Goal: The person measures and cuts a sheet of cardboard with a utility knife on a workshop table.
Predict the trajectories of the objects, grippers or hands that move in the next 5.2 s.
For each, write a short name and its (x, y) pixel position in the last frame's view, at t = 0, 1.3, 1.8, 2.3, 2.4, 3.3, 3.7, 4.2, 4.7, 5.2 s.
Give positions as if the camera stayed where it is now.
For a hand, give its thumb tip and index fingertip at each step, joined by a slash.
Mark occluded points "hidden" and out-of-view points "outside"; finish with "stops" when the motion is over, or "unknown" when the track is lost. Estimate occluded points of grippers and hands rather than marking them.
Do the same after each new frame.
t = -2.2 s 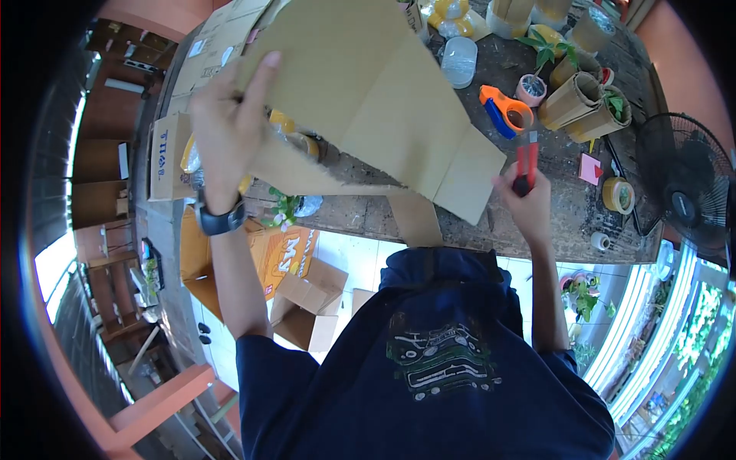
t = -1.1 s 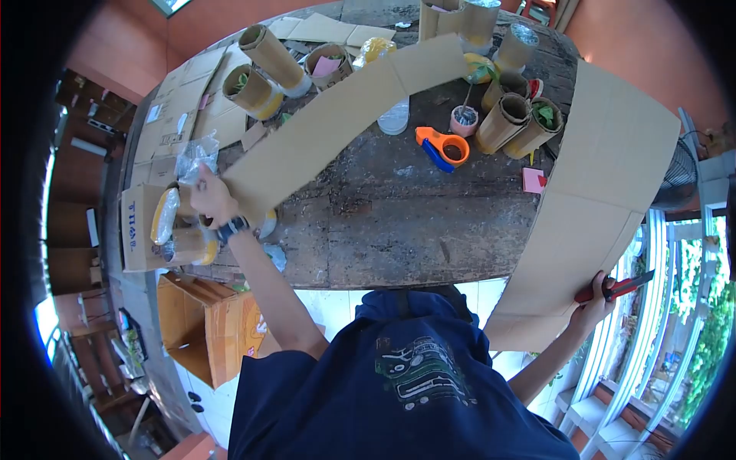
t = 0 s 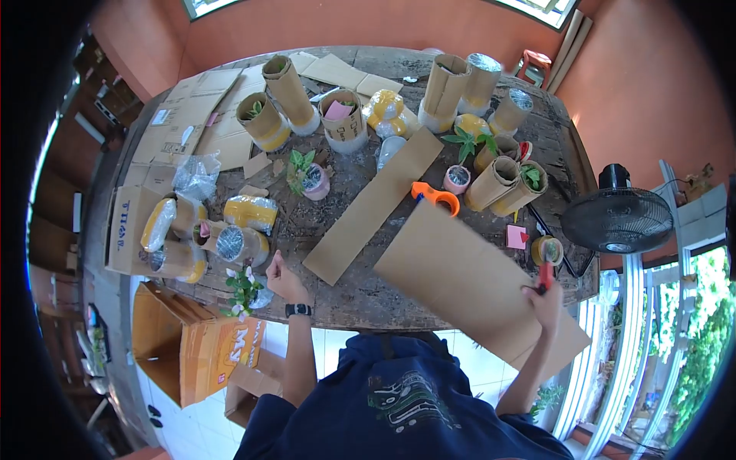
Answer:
wide cardboard sheet: (477, 285) hidden (437, 269) stops
red utility knife: (546, 276) hidden (448, 270) stops
right hand: (524, 291)/(538, 289) (462, 293)/(486, 283) (468, 288)/(487, 283) (456, 270)/(473, 261) (453, 263)/(469, 253) (450, 258)/(462, 248) (450, 262)/(461, 253) (437, 253)/(447, 242) (443, 269)/(453, 254) (524, 65)/(508, 29)

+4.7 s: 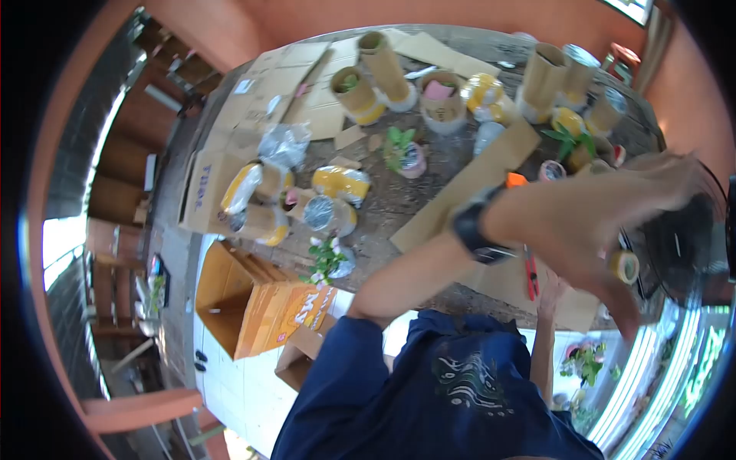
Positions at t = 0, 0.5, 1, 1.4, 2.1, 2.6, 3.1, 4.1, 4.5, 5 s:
wide cardboard sheet: (517, 282) (517, 282) (517, 282) (517, 282) (515, 275) (476, 267) (459, 267) stops
red utility knife: (531, 274) (531, 274) (531, 274) (531, 274) (530, 272) (541, 287) (536, 269) (515, 296) (528, 275) (521, 316)
left hand: (630, 278)/(654, 239) outside (473, 412)/(540, 447) (458, 421)/outside (488, 293)/(494, 262) (477, 289)/(488, 248) (504, 305)/(520, 250) (514, 277)/(521, 247) (506, 282)/(520, 247) (504, 276)/(519, 248)
right hand: (531, 268)/(542, 255) (650, 89)/(637, 47) (589, 108)/(576, 80) (586, 94)/(578, 60) (529, 288)/(538, 282) (526, 301)/(533, 293) (529, 282)/(542, 259) (514, 307)/(520, 284) (529, 282)/(536, 262) (521, 329)/(528, 306)

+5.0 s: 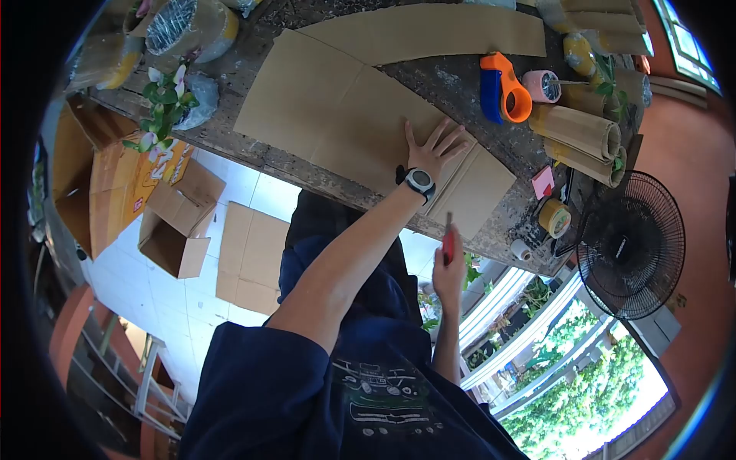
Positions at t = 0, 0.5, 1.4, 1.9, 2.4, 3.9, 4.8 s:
wide cardboard sheet: (374, 127) (374, 127) (374, 127) (374, 127) (374, 127) (374, 127) (517, 183)
red utility knife: (449, 239) (467, 169) (425, 258) (430, 256) (439, 255) (482, 222) (467, 283)
right hand: (440, 251)/(456, 225) (458, 176)/(475, 155) (422, 264)/(435, 237) (428, 265)/(436, 241) (434, 261)/(446, 237) (477, 227)/(490, 208) (458, 288)/(467, 280)

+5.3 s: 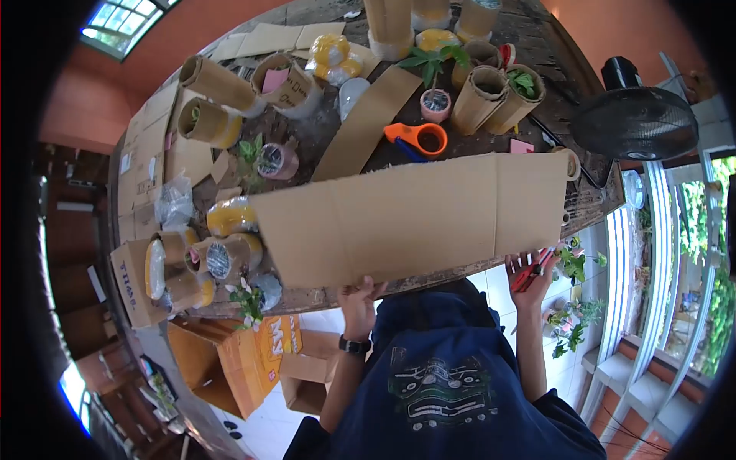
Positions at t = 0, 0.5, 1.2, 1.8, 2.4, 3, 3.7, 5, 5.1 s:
wide cardboard sheet: (416, 219) (432, 229) stops
red utility knife: (530, 270) (493, 234) (407, 234) (407, 259) (419, 263) (441, 291) (454, 279) (445, 269) (438, 218)
left hand: (369, 279)/(360, 265) (413, 286)/(418, 289) (398, 266)/(381, 211) (398, 272)/(383, 210) unknown
right hand: (558, 256)/(537, 261) (484, 245)/(488, 239) (403, 248)/(413, 227) (408, 276)/(413, 244) (422, 281)/(423, 252) (442, 303)/(442, 277) (454, 295)/(460, 265) (447, 290)/(449, 262) (439, 241)/(442, 214)

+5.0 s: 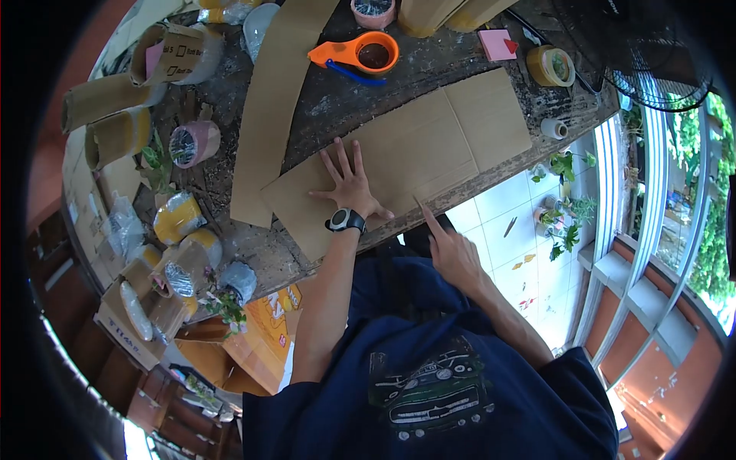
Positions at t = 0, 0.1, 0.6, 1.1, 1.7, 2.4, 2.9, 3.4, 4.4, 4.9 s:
wide cardboard sheet: (399, 159) (399, 159) (399, 159) (399, 159) (399, 159) (399, 159) (370, 190) stops
red utility knife: (425, 215) (404, 155) (418, 142) (410, 134) (420, 127) (458, 127) (404, 164) (381, 157) (447, 212) (448, 199)
left hand: (389, 217)/(354, 143) (390, 216)/(355, 142) (390, 220)/(354, 142) (388, 217)/(355, 141) (386, 217)/(357, 141) (366, 192)/(356, 144) (386, 223)/(358, 149) (386, 222)/(352, 146) (385, 214)/(355, 144) (361, 184)/(356, 143)
right hand: (433, 240)/(429, 205) (412, 184)/(408, 149) (423, 165)/(419, 129) (420, 155)/(411, 123) (432, 154)/(426, 123) (453, 147)/(465, 119) (411, 183)/(404, 151) (391, 174)/(378, 143) (457, 227)/(443, 199) (457, 213)/(443, 188)

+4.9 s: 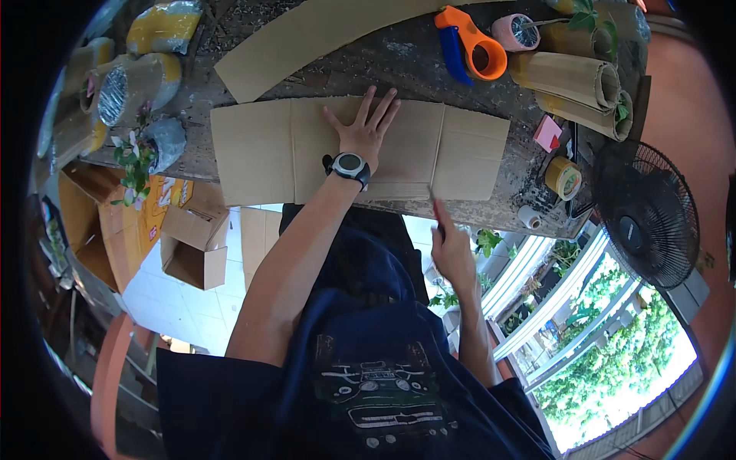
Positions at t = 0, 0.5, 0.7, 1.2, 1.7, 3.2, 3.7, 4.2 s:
wide cardboard sheet: (360, 149) (360, 149) (360, 149) (363, 144) (376, 144) (368, 123) stops
red utility knife: (437, 212) (436, 236) (474, 171) (453, 185) (466, 201) (476, 137) (485, 140) (495, 142)
left hand: (367, 139)/(397, 103) (364, 140)/(396, 101) (365, 173)/(400, 106) (371, 155)/(425, 102) (440, 135)/(469, 122) (410, 185)/(447, 110) stops
right hand: (436, 228)/(440, 200) (439, 253)/(440, 224) (466, 190)/(480, 157) (441, 198)/(464, 177) (450, 212)/(478, 200) (467, 160)/(482, 136) (477, 162)/(492, 140) (490, 161)/(503, 139)

